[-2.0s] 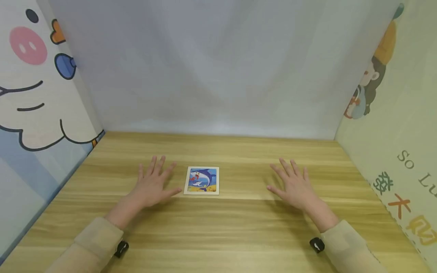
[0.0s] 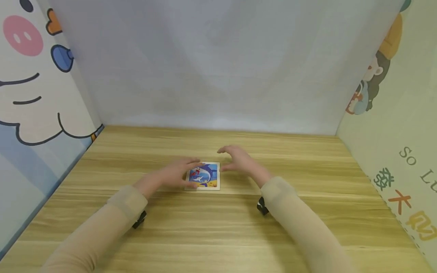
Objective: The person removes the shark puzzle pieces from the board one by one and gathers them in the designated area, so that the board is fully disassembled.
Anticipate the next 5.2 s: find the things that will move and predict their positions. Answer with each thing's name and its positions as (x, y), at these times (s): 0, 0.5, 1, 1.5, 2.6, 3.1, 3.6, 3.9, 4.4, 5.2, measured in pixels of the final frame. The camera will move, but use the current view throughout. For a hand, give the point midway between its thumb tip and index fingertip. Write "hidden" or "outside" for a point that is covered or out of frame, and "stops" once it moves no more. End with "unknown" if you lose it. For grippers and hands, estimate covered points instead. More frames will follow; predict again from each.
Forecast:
light blue corner puzzle piece: (213, 168) (213, 168) (214, 168) (214, 167) (217, 162) (232, 160) (249, 160) (258, 161) stops
right hand: (217, 159) (214, 165) (214, 166) (213, 166) (218, 158) (232, 156) (249, 156) (257, 157) (258, 159) (248, 153)

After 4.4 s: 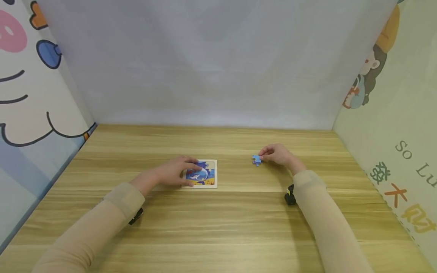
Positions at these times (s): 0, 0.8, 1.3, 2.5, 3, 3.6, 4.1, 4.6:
right hand: (255, 155) (245, 150) (225, 147) (207, 164) stops

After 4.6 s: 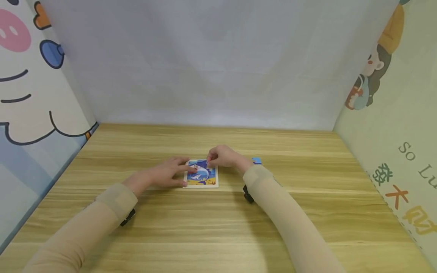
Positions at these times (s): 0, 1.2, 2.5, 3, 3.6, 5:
dark blue shark-back puzzle piece: (203, 164) (227, 155) (241, 161) stops
right hand: (206, 163) (228, 151) (241, 157) (231, 151) (210, 153) (196, 167)

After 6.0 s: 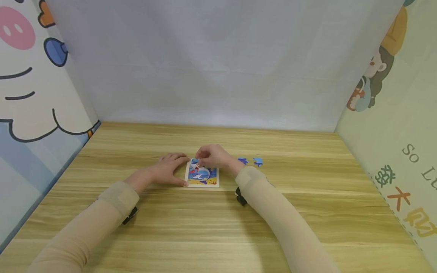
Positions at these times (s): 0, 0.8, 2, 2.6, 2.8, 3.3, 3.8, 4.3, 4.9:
blue and white corner puzzle piece: (195, 162) (208, 155) (227, 158) stops
right hand: (196, 159) (208, 151) (226, 154) (223, 152) (221, 154) (216, 160) (212, 170) stops

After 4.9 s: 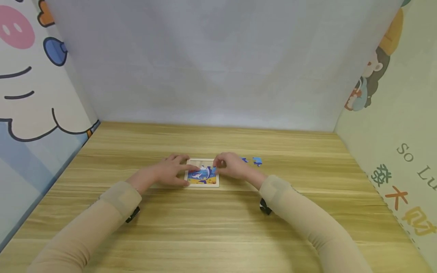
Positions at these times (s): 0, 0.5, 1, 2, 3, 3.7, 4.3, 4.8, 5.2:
blue striped edge puzzle piece: (212, 171) (212, 169) (221, 165) (258, 163) (260, 174) stops
right hand: (212, 168) (213, 165) (222, 162) (257, 161) (258, 170) (245, 159) (225, 154) (207, 160) (202, 167)

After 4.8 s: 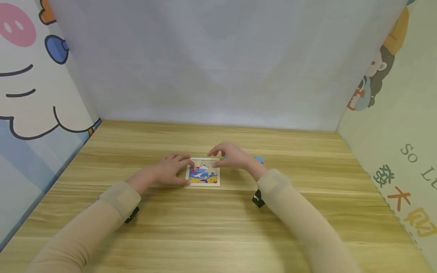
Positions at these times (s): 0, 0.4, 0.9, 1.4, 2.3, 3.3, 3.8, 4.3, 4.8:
white and blue interior puzzle piece: (203, 171) (203, 171) (204, 171) (205, 169) (217, 161) (247, 172) stops
right hand: (209, 159) (203, 166) (203, 167) (203, 165) (217, 156) (244, 165) (242, 166) (241, 163) (233, 154)

